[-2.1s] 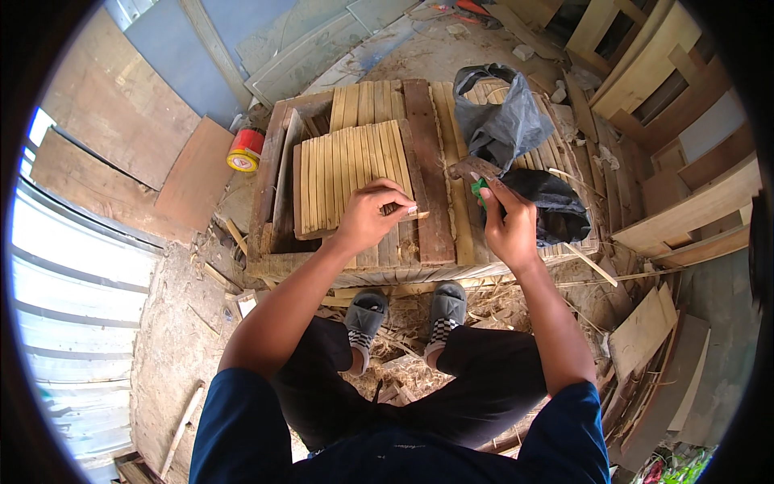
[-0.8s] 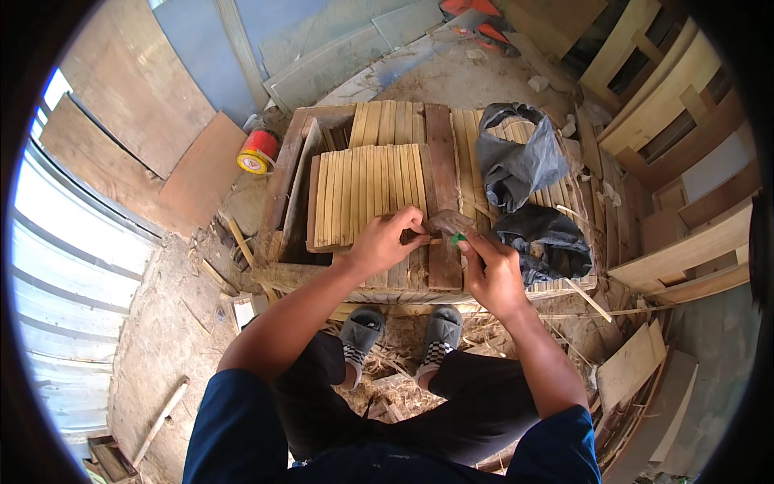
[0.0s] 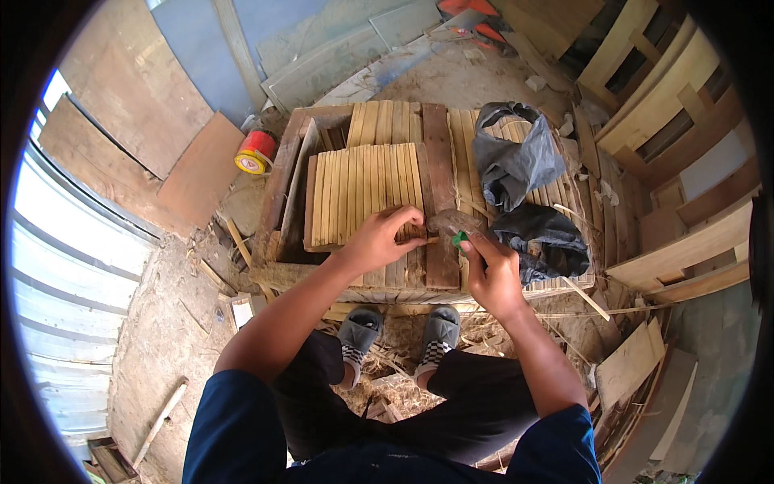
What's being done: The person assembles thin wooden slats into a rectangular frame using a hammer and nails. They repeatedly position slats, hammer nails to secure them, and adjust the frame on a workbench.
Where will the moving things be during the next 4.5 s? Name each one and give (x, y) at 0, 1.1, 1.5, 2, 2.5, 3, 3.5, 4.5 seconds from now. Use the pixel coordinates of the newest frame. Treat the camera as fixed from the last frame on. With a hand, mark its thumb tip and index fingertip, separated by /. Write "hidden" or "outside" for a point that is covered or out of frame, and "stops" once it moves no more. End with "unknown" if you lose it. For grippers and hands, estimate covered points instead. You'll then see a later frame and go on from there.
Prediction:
claw hammer with green handle: (460, 237) (471, 234) (474, 234) (451, 241) (449, 240) (468, 222) (470, 211) (468, 207)
left hand: (424, 243)/(418, 220) (418, 247)/(423, 213) (419, 247)/(422, 215) (416, 247)/(421, 216) (415, 246)/(420, 215) (415, 248)/(424, 219) (417, 237)/(423, 223) (422, 225)/(428, 216)
right hand: (467, 244)/(468, 236) (474, 245)/(472, 235) (471, 245)/(471, 236) (465, 246)/(462, 235) (460, 246)/(457, 234) (476, 223)/(475, 209) (477, 211)/(476, 199) (472, 203)/(471, 189)

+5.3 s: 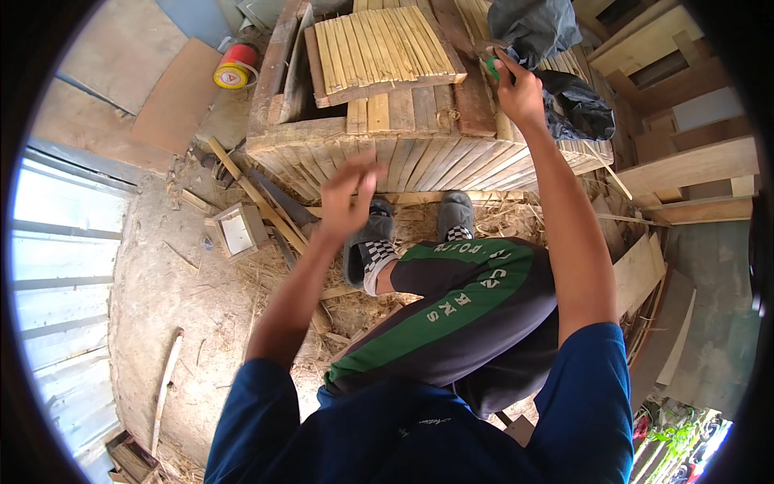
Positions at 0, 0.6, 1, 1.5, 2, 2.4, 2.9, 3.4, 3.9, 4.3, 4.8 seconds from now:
claw hammer with green handle: (493, 65) (492, 66) (491, 64) (489, 67) (478, 68) stops
black plastic bag: (573, 105) (573, 105) (573, 105) (573, 105) (573, 105) (558, 105) (558, 112) stops
left hand: (375, 175)/(382, 169) (374, 280)/(379, 265) (340, 276)/(343, 270) (254, 256)/(259, 255) (291, 141)/(295, 136) (527, 112)/(536, 107) (531, 124)/(533, 121) (532, 125)/(530, 120) (538, 126)/(537, 120) stops
right hand: (496, 62)/(496, 51) (491, 59)/(490, 48) (491, 57)/(489, 47) (490, 61)/(491, 54) (480, 76)/(484, 61) (561, 115)/(557, 104) (556, 128)/(553, 119) (553, 121)/(550, 120) (556, 119)/(554, 115) (559, 117)/(560, 112) (560, 123)/(556, 118)

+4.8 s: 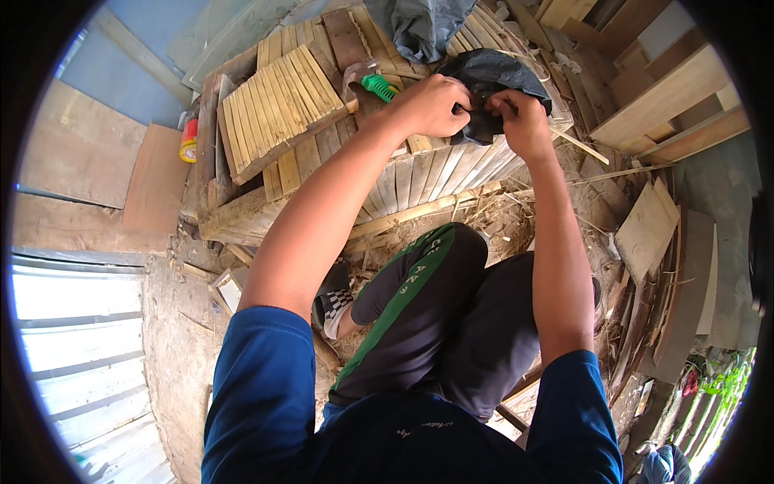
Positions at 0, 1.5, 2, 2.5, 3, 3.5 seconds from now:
left hand: (463, 115)/(468, 106) (457, 114)/(459, 113) (456, 115)/(459, 113) (455, 115)/(461, 110) (456, 124)/(459, 121) (455, 126)/(460, 121)
right hand: (497, 101)/(492, 98) (491, 103)/(487, 97) (488, 113)/(481, 103) (498, 109)/(497, 97) (495, 106)/(495, 99) (487, 118)/(479, 114)

